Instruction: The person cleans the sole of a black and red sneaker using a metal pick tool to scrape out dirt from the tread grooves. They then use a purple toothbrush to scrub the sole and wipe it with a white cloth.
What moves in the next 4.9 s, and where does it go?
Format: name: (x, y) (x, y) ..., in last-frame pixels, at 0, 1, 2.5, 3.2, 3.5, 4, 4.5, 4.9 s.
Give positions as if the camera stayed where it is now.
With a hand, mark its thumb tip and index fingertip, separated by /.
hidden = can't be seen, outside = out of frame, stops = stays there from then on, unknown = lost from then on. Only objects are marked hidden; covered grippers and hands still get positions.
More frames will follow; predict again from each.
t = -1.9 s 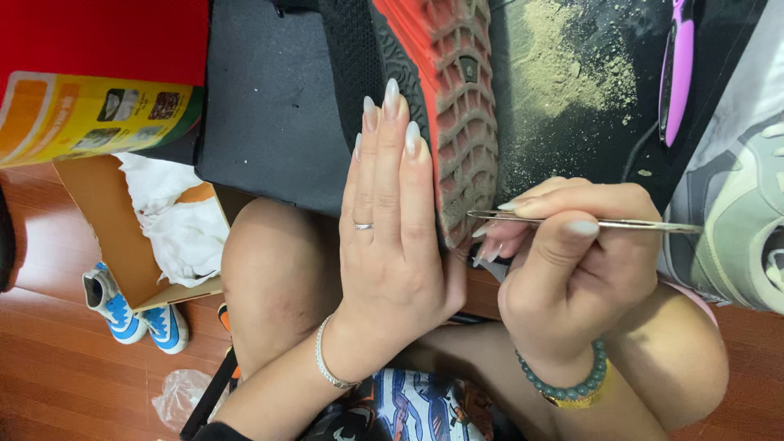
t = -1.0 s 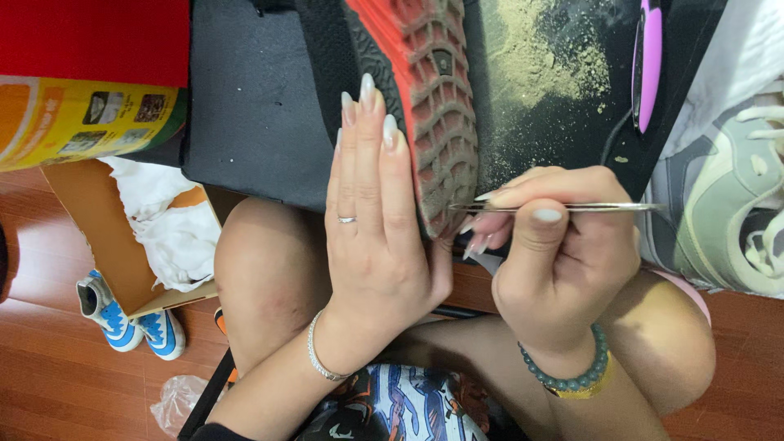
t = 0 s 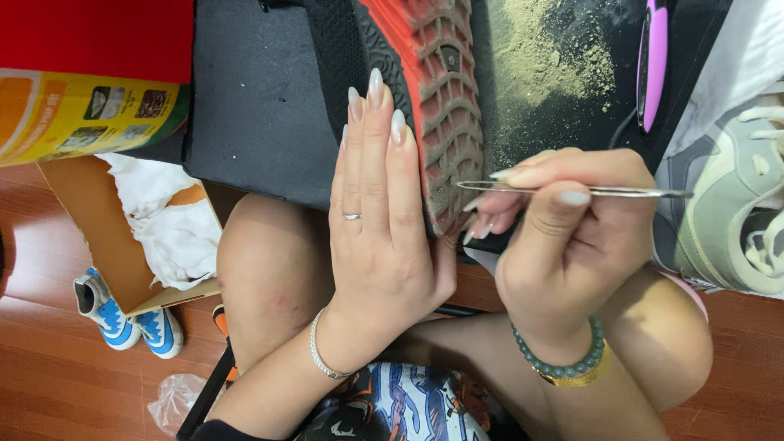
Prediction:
metal pick tool (tweezers): (573, 190) (562, 189) (585, 172) (557, 177) (560, 171) (570, 224) (570, 221) (562, 212)
left hand: (439, 197)/(397, 125) (440, 196)/(395, 124) (431, 202)/(394, 128) (435, 207)/(396, 132) (436, 214)/(400, 133) (436, 216)/(415, 133) (442, 213)/(427, 134) (440, 210)/(421, 133)
right hand: (563, 183)/(539, 178) (539, 174)/(521, 172) (563, 162)/(540, 162) (538, 173)/(520, 160) (534, 168)/(518, 157) (547, 227)/(532, 196) (553, 217)/(539, 194) (545, 210)/(531, 190)

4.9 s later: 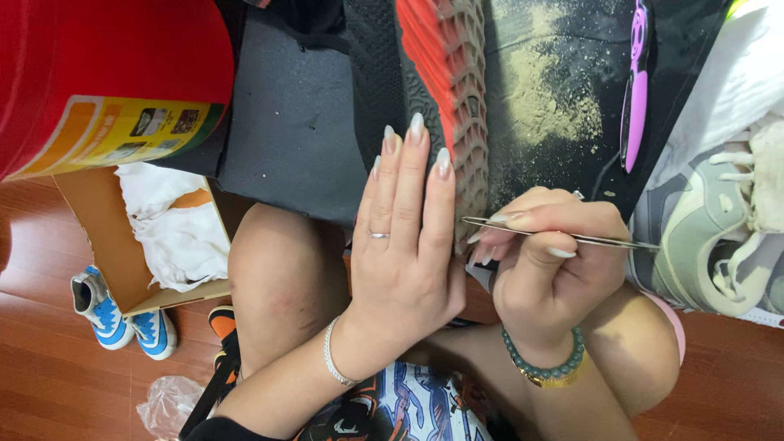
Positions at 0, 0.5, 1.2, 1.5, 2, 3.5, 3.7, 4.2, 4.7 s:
metal pick tool (tweezers): (560, 235) (567, 241) (577, 260) (588, 249) (588, 247) (543, 207) (542, 212) (557, 210) (557, 210)
left hand: (447, 226)/(437, 157) (447, 226)/(438, 157) (452, 219)/(478, 141) (453, 223)/(479, 143) (448, 219)/(480, 141) (455, 226)/(402, 144) (457, 228)/(404, 148) (451, 223)/(411, 147) (430, 223)/(414, 149)
right hand: (546, 233)/(532, 213) (556, 245)/(543, 219) (573, 267)/(550, 234) (587, 253)/(558, 229) (582, 251)/(557, 227) (526, 205)/(514, 185) (531, 203)/(518, 190) (552, 198)/(531, 194) (561, 197)/(531, 196)

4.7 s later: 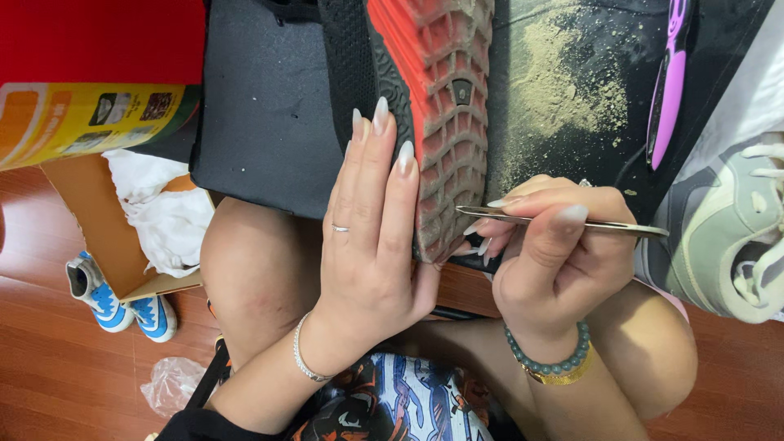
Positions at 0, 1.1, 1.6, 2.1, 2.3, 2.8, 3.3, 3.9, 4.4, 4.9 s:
black and red sneaker: (414, 104) (417, 111) (417, 112) (418, 112) (416, 111) (420, 108) (423, 99) (378, 75) (392, 69) (354, 27)
metal pick tool (tweezers): (562, 223) (585, 194) (576, 219) (571, 236) (570, 240) (605, 242) outside (619, 268) (782, 45) (767, 79)
purple toothbrush: (675, 61) (675, 61) (675, 61) (675, 61) (675, 61) (675, 61) (675, 61) (675, 61) (675, 61) outside
left hand: (424, 227)/(402, 154) (445, 225)/(408, 158) (449, 220)/(410, 159) (441, 224)/(408, 158) (440, 224)/(406, 158) (443, 226)/(414, 157) (375, 179)/(318, 81) (386, 35)/outside (366, 62)/outside (319, 51)/outside
right hand: (567, 211)/(534, 203) (581, 174)/(544, 196) (564, 213)/(548, 203) (560, 229)/(541, 216) (559, 238)/(536, 223) (597, 218)/(572, 209) (731, 185)/(709, 175) (625, 196)/(634, 182) (754, 13)/(783, 33) (777, 31)/outside

